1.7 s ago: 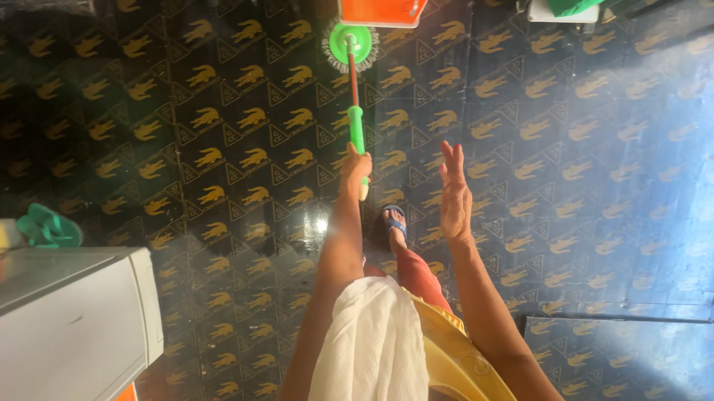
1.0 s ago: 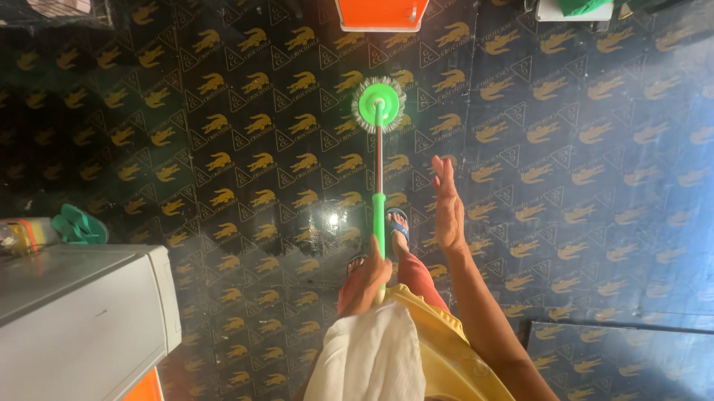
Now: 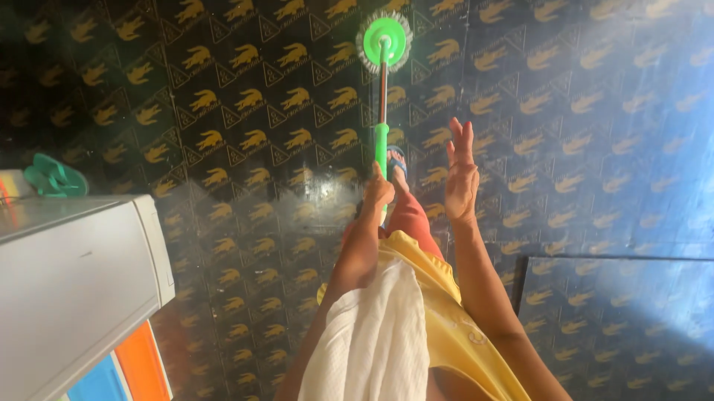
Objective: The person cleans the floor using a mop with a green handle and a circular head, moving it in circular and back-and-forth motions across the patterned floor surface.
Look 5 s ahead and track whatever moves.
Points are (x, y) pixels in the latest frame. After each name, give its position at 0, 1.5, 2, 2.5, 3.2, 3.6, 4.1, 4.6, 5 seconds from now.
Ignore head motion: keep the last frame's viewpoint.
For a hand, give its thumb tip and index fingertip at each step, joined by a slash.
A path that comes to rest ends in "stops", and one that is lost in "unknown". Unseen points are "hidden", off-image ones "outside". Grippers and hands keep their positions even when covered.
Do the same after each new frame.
green spin mop with round head: (383, 109) (380, 257) (371, 232) (384, 266) (386, 291) (380, 306) (360, 302) (362, 298) (363, 280)
left hand: (388, 180)/(373, 160) (396, 316)/(381, 300) (380, 286)/(371, 279) (392, 324)/(383, 312) (386, 339)/(391, 336) (384, 358)/(386, 351) (365, 367)/(359, 350) (367, 361)/(354, 351) (368, 339)/(364, 333)
right hand: (473, 165)/(469, 122) (484, 359)/(473, 294) (486, 383)/(482, 313) (478, 392)/(474, 321) outside/(484, 352) outside/(495, 361) outside/(491, 363) outside/(490, 358) outside/(489, 358)

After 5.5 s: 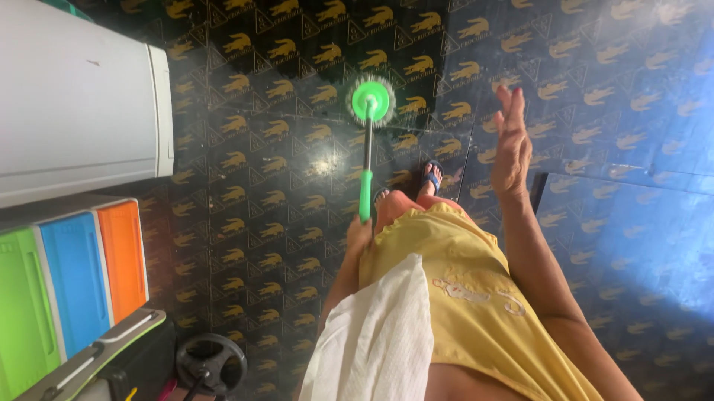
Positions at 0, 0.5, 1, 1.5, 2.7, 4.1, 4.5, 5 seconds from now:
green spin mop with round head: (368, 154) (364, 154) (351, 136) (343, 149) (327, 152) (313, 136) (326, 100) (326, 121)
left hand: (368, 218)/(363, 216) (363, 220)/(362, 219) (355, 194)/(348, 195) (347, 218)/(342, 213) (329, 225)/(326, 219) (315, 200)/(318, 202) (341, 149)/(340, 154) (340, 187)/(333, 187)
right hand: (522, 133)/(522, 81) (522, 134)/(521, 83) (526, 138)/(530, 94) (511, 123)/(509, 72) (457, 75)/(455, 23) (428, 49)/(438, 5) (424, 41)/outside (413, 46)/(417, 3)

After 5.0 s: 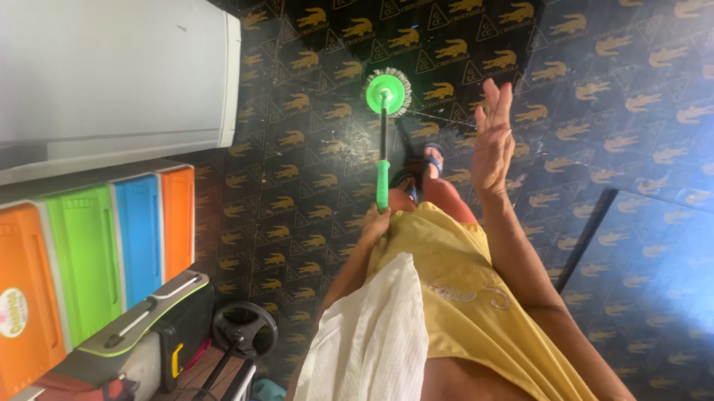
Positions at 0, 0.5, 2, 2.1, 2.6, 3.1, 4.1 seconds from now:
green spin mop with round head: (384, 145) (381, 102) (344, 99) (339, 95) (320, 143) (315, 118) (305, 126)
left hand: (388, 208)/(381, 207) (383, 153)/(381, 158) (344, 153)/(344, 156) (338, 147)/(339, 152) (314, 200)/(310, 198) (316, 177)/(313, 174) (301, 183)/(301, 182)
right hand: (504, 135)/(509, 86) (502, 123)/(500, 74) (401, 123)/(414, 84) (399, 123)/(413, 82) (360, 95)/(372, 51) (341, 103)/(364, 64) (313, 113)/(336, 71)

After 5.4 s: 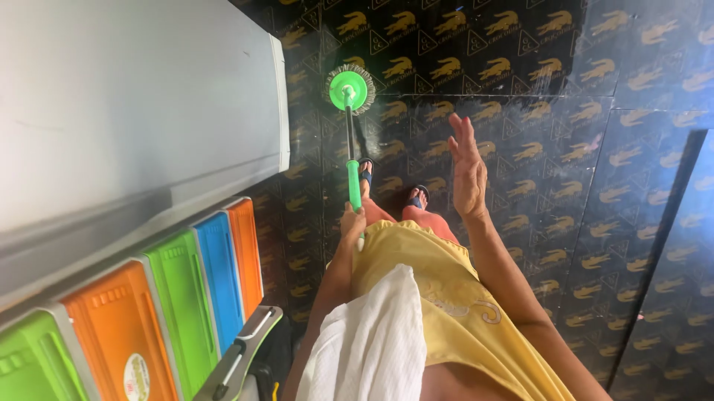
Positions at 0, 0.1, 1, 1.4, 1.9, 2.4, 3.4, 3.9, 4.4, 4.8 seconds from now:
green spin mop with round head: (351, 147) (353, 144) (320, 154) (312, 150) (289, 80) (295, 117) (296, 212) (285, 178) (287, 172) (293, 216)
left hand: (361, 205)/(353, 199) (362, 206)/(355, 201) (322, 223)/(319, 218) (315, 221)/(304, 212) (299, 139)/(293, 137) (303, 180)/(300, 177) (307, 278)/(291, 268) (298, 244)/(282, 232) (294, 237)/(278, 223) (302, 286)/(287, 273)
right hand: (472, 161)/(468, 116) (463, 162)/(460, 118) (416, 142)/(422, 103) (417, 137)/(423, 103) (414, 148)/(420, 114) (417, 165)/(422, 128) (394, 221)/(392, 178) (370, 253)/(372, 211) (365, 266)/(369, 222) (365, 287)/(370, 238)

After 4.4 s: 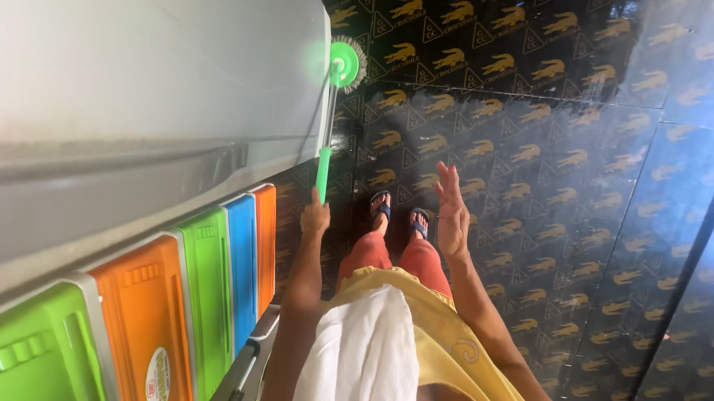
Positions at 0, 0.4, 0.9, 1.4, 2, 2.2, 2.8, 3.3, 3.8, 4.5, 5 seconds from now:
green spin mop with round head: (329, 134) (325, 184) (329, 262) (335, 295) (398, 271) (409, 285) (481, 344) (488, 304) (465, 273) (497, 272) (463, 274)
left hand: (327, 203)/(312, 187) (326, 258)/(311, 243) (341, 339)/(325, 325) (361, 358)/(349, 351) (446, 314)/(437, 304) (467, 310)/(465, 304) (565, 365)/(528, 358) (573, 330)/(542, 323) (531, 300)/(502, 298) (572, 290)/(563, 285) (506, 282)/(505, 277)
right hand: (456, 207)/(453, 168) (455, 228)/(453, 185) (451, 324)/(440, 270) (397, 385)/(375, 335) (478, 321)/(436, 281) (488, 336)/(444, 296) outside/(515, 385) (596, 365)/(552, 333) (615, 347)/(570, 315) (642, 360)/(592, 323) (656, 365)/(603, 318)

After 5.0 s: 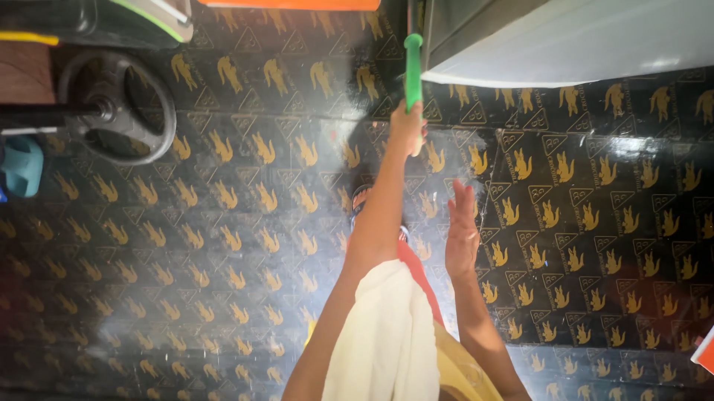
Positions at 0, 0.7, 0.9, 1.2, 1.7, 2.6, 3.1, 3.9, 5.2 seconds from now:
green spin mop with round head: (413, 50) (439, 102) (455, 66) (469, 20) (460, 55) (353, 168) (357, 74) (352, 132) (356, 113)
left hand: (418, 108)/(420, 108) (431, 193)/(429, 183) (440, 152)/(441, 148) (469, 86)/(467, 83) (449, 136)/(444, 124) (354, 250)/(351, 225) (364, 146)/(357, 138) (356, 213)/(349, 203) (363, 173)/(361, 170)
right hand: (472, 232)/(471, 186) (482, 236)/(480, 188) (486, 235)/(484, 188) (494, 253)/(495, 210) (492, 255)/(488, 209) (433, 247)/(428, 196) (428, 218)/(425, 169) (424, 213)/(422, 161) (440, 198)/(446, 147)

